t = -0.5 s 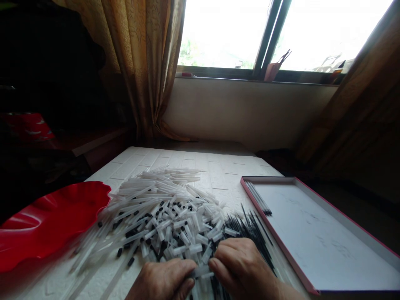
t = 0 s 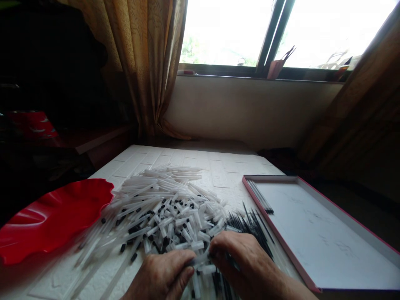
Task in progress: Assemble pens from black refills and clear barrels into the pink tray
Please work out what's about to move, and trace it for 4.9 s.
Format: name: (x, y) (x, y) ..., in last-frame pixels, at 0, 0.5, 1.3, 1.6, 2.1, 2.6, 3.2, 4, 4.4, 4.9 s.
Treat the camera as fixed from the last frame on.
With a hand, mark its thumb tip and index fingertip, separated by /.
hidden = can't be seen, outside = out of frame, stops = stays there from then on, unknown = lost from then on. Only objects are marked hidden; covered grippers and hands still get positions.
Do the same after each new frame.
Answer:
clear pen with black refill: (198, 259) (201, 268) (200, 263) (197, 258) (200, 261) (201, 253) (214, 211) (199, 223) (192, 233) (194, 229)
left hand: (191, 270)/(199, 265) (194, 277)/(201, 272) (193, 272)/(200, 269) (190, 268)/(198, 268) (191, 271)/(199, 268) (186, 257)/(191, 254) (192, 250)/(202, 239) (162, 214)/(166, 204) (161, 213)/(160, 210) (167, 222)/(169, 220)
right hand: (219, 255)/(214, 263) (212, 253)/(223, 276) (214, 252)/(216, 263) (215, 255)/(211, 260) (213, 252)/(219, 268) (219, 253)/(216, 258) (236, 218)/(227, 217) (224, 229)/(218, 237) (218, 239)/(209, 244) (218, 234)/(210, 239)

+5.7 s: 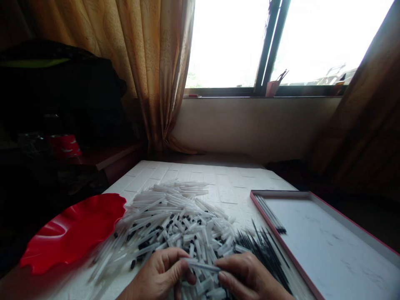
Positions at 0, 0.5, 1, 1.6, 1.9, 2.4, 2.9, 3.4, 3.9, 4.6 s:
clear pen with black refill: (202, 266) (204, 267) (203, 267) (204, 268) (202, 265) (211, 241) (279, 203) (275, 208) (274, 210) (276, 213)
translucent pen cap: (188, 262) (190, 264) (190, 264) (191, 264) (190, 259) (196, 233) (267, 195) (268, 199) stops
left hand: (191, 260)/(195, 270) (193, 263)/(196, 273) (192, 261)/(195, 274) (192, 261)/(193, 271) (192, 257)/(193, 265) (181, 238)/(183, 236) (179, 238)/(180, 237) (176, 239)/(179, 238) (175, 236)/(178, 235) (155, 217)/(158, 214)
right hand: (215, 276)/(216, 289) (214, 279)/(216, 292) (213, 279)/(215, 292) (211, 275)/(213, 287) (210, 272)/(211, 286) (226, 251)/(221, 263) (285, 209)/(285, 215) (278, 209)/(280, 206) (274, 210)/(275, 207) (275, 211)/(276, 207)

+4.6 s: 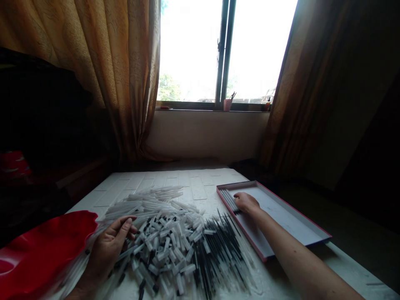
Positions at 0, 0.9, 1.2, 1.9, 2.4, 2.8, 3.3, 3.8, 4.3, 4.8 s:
clear pen barrel: hidden hidden hidden (124, 219) (138, 230) (154, 231) (162, 233) (167, 246) (171, 248) (166, 243)
black pen refill: hidden hidden hidden hidden hidden hidden hidden (203, 224) (196, 231) (169, 238)
left hand: (132, 219)/(135, 219) (123, 221)/(125, 216) (123, 227)/(126, 224) (131, 223)/(132, 218) (142, 235)/(145, 232) (155, 244)/(161, 225) (157, 248)/(164, 233) (161, 252)/(168, 242) (165, 256)/(172, 246) (160, 255)/(166, 246)
right hand: (232, 199)/(233, 196) (214, 215)/(208, 216) (211, 220)/(207, 224) (210, 221)/(206, 224) (206, 253)/(197, 256) (205, 258)/(200, 264) (196, 253)/(199, 261) (207, 223)/(204, 221) (201, 232)/(197, 229) (202, 228)/(196, 222)

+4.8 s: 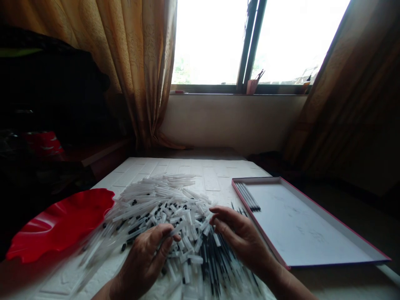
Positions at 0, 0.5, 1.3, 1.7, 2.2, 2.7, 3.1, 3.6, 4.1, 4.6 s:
clear pen barrel: (175, 229) (155, 216) (158, 218) (163, 224) (169, 227) (173, 231) (176, 234) (178, 237) (180, 237) (181, 239)
small black pen end plug: hidden hidden hidden hidden (194, 244) (197, 232) (202, 226) (199, 230) stops
left hand: (169, 241)/(175, 232) (154, 218)/(157, 217) (158, 221)/(161, 218) (164, 227)/(167, 222) (168, 233)/(171, 227) (170, 237)/(174, 233) (172, 239)/(176, 236) (174, 242)/(179, 238) (174, 244)/(180, 238) (175, 245)/(181, 240)
right hand: (214, 220)/(208, 213) (195, 261)/(183, 263) (188, 289)/(187, 288) (181, 289)/(185, 283) (197, 246)/(191, 252) (202, 237)/(196, 240) (203, 229)/(199, 228) (200, 233)/(196, 230) (200, 232)/(196, 231) (202, 233)/(196, 233)

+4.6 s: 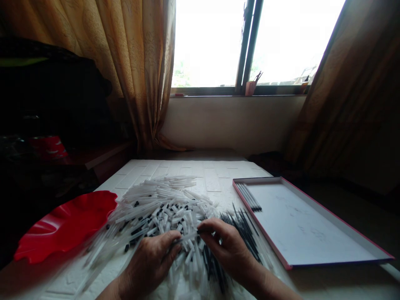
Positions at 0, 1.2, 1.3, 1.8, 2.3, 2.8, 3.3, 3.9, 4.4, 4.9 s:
right hand: (203, 233)/(197, 233) (203, 232)/(197, 237) (202, 233)/(197, 237) (202, 234)/(198, 238) (202, 234)/(207, 249) (203, 236)/(198, 236) (201, 235)/(207, 249) (206, 235)/(202, 238) (203, 237)/(208, 251) (204, 239)/(199, 241)

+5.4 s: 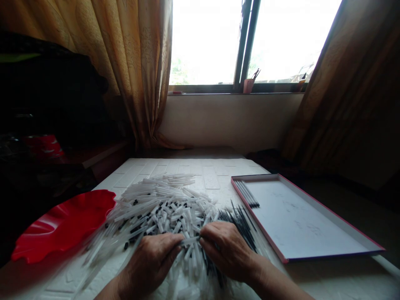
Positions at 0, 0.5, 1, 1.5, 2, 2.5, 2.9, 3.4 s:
clear pen barrel: (187, 240) (186, 233) (182, 222) (174, 229) (165, 219) (173, 225) (178, 226) (178, 230)
translucent pen cap: hidden hidden hidden hidden hidden hidden (190, 236) (200, 222)
left hand: (178, 248)/(187, 242) (173, 239)/(181, 232) (165, 224)/(168, 221) (167, 221)/(174, 224) (164, 217)/(171, 219) (172, 224)/(178, 233) (176, 229)/(179, 238) (180, 233)/(183, 242)
right hand: (202, 237)/(207, 249) (204, 230)/(207, 243) (208, 222)/(213, 242) (193, 249)/(199, 258) (194, 247)/(198, 257) (190, 248)/(189, 242) (198, 241)/(186, 233) (203, 229)/(198, 223)

